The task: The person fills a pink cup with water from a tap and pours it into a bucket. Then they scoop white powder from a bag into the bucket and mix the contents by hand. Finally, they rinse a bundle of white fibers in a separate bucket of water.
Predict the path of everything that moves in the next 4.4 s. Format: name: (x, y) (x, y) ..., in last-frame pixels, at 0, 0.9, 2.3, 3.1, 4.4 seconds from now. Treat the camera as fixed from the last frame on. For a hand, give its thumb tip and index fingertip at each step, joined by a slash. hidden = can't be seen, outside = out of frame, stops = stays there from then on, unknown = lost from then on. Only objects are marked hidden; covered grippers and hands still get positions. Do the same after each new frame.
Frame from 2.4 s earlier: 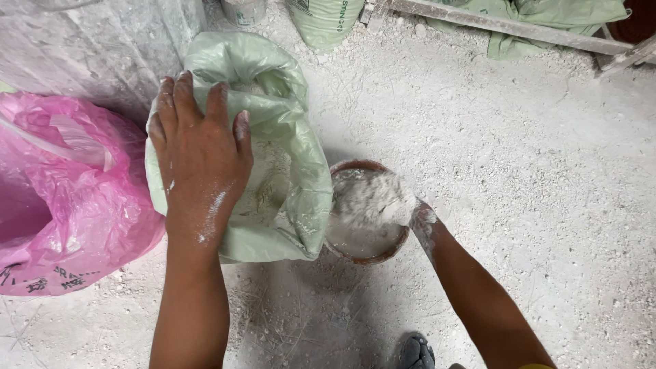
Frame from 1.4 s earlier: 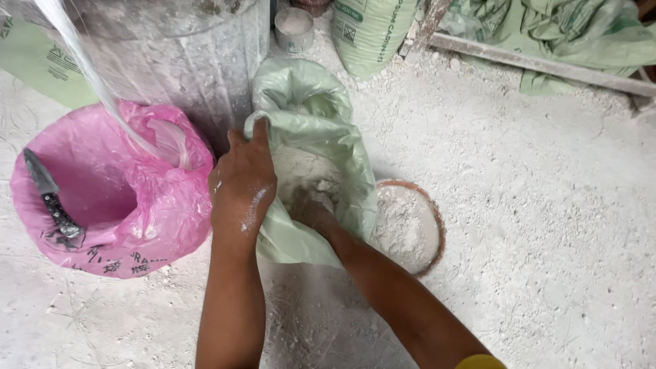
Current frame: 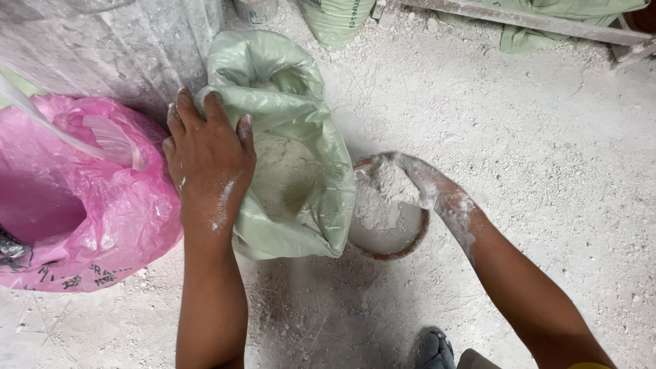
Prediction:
orange plaster mixing bucket: (386, 208) (386, 208) (386, 208) (383, 208) outside
open green bag of white powder: (282, 174) (284, 176) outside stops
left hand: (248, 119)/(210, 96) (246, 126)/(220, 95) (367, 274)/(360, 240) (349, 218)/(334, 221) outside
right hand: (394, 154)/(384, 158) (376, 168)/(373, 168) (398, 188)/(390, 189) (419, 182)/(415, 179) outside

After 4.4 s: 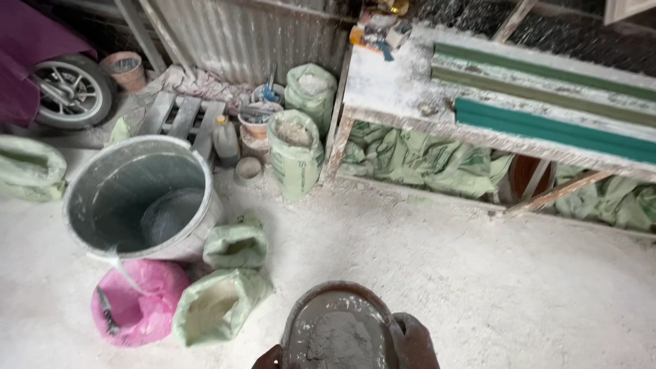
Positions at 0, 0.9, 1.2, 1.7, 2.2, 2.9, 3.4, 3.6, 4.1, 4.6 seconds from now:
orange plaster mixing bucket: (338, 330) (391, 105) (385, 77) (388, 68) (385, 68) (392, 68) (388, 67) (392, 61) (396, 55) (397, 55)
left hand: (297, 348)/(287, 347) (371, 111)/(369, 116) (381, 86)/(379, 88) (384, 83)/(382, 87) (385, 92)/(383, 102) (391, 79)/(388, 89) (379, 84)/(382, 96) (381, 78)/(385, 91) (384, 75)/(384, 88) (387, 75)/(383, 87)
right hand: (393, 322)/(394, 322) (414, 88)/(409, 85) (389, 62)/(386, 63) (390, 45)/(387, 48) (388, 44)/(384, 46) (392, 48)/(390, 49) (385, 43)/(381, 43) (389, 38)/(386, 27) (401, 39)/(399, 42) (395, 83)/(385, 85)

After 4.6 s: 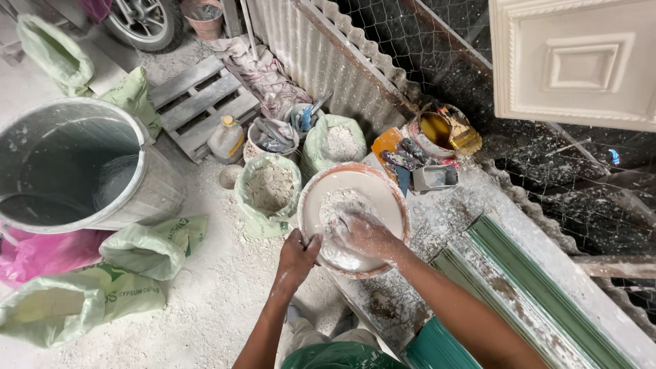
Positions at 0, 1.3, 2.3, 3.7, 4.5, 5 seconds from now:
orange plaster mixing bucket: (353, 219) (348, 222) (346, 226) (341, 220) (337, 229) (338, 230)
left hand: (320, 235)/(312, 242) (306, 234)/(296, 233) (304, 211)/(292, 204) (294, 206)/(287, 196) (293, 217)/(281, 205) (290, 216)/(279, 206)
right hand: (347, 239)/(333, 233) (390, 214)/(389, 209) (387, 230)/(390, 217) (371, 225)/(385, 206) (375, 232)/(380, 218) (381, 239)/(384, 225)

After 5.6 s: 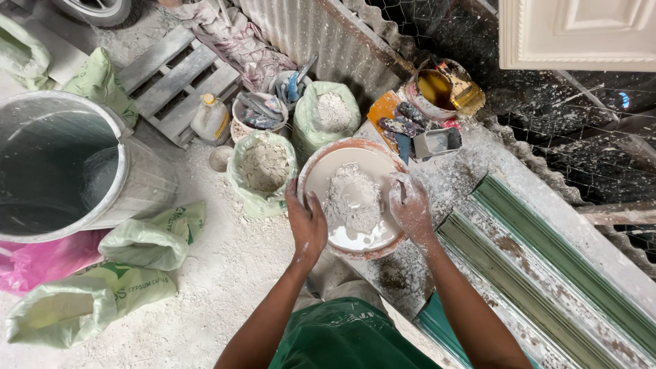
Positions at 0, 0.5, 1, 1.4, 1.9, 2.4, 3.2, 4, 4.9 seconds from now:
orange plaster mixing bucket: (355, 198) (354, 198) (356, 197) (367, 191) (369, 188) (342, 173) hidden hidden hidden
bundle of white fibers: hidden hidden hidden hidden hidden hidden hidden (129, 180) (52, 155)
left hand: (311, 192)/(293, 179) (310, 192)/(293, 180) (310, 192)/(296, 178) (316, 186)/(301, 174) (280, 207)/(271, 194) (157, 252)/(163, 248) (101, 231)/(108, 233) (132, 161)/(102, 172) (58, 181)/(46, 174)
right hand: (394, 199)/(394, 185) (388, 202)/(390, 188) (391, 200)/(393, 188) (401, 196)/(406, 191) (375, 169)/(373, 159) (218, 204)/(216, 198) (174, 188)/(177, 184) (134, 176)/(129, 172) (138, 176)/(136, 176)

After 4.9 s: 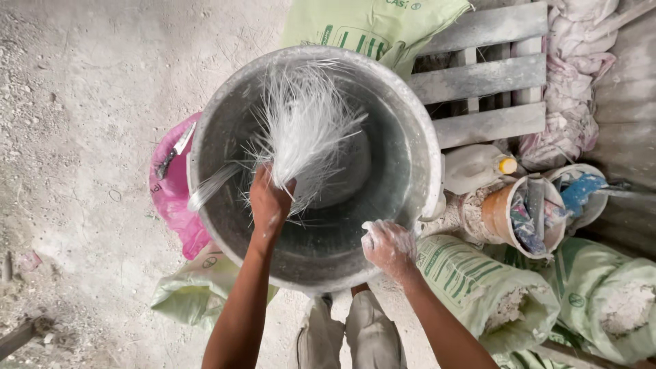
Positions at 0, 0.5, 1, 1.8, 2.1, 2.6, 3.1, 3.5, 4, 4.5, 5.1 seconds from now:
bundle of white fibers: (302, 133) (308, 157) (333, 179) (327, 190) (295, 181) (294, 177) (308, 161) (309, 188) hidden hidden hidden
left hand: (292, 182)/(287, 167) (288, 204)/(286, 184) (310, 218)/(305, 196) (307, 202)/(301, 174) (290, 200)/(284, 176) (292, 200)/(278, 168) (301, 192)/(282, 152) (269, 205)/(232, 171) outside outside outside
right hand: (370, 231)/(367, 228) (370, 229)/(368, 223) (368, 236)/(373, 220) (369, 227)/(370, 218) (369, 230)/(369, 224) (366, 233)/(366, 226) (361, 233)/(361, 224) (439, 288)/(441, 274) outside outside outside

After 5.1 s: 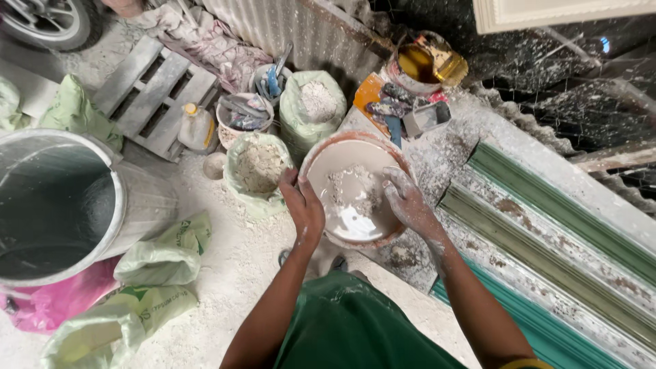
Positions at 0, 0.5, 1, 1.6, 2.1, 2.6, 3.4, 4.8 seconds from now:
right hand: (387, 185)/(385, 171) (390, 171)/(388, 167) (369, 158)/(365, 164) (359, 157)/(350, 164) (336, 202)/(343, 197) (339, 205)/(351, 195) (339, 188)/(349, 181) (338, 200)/(343, 192)

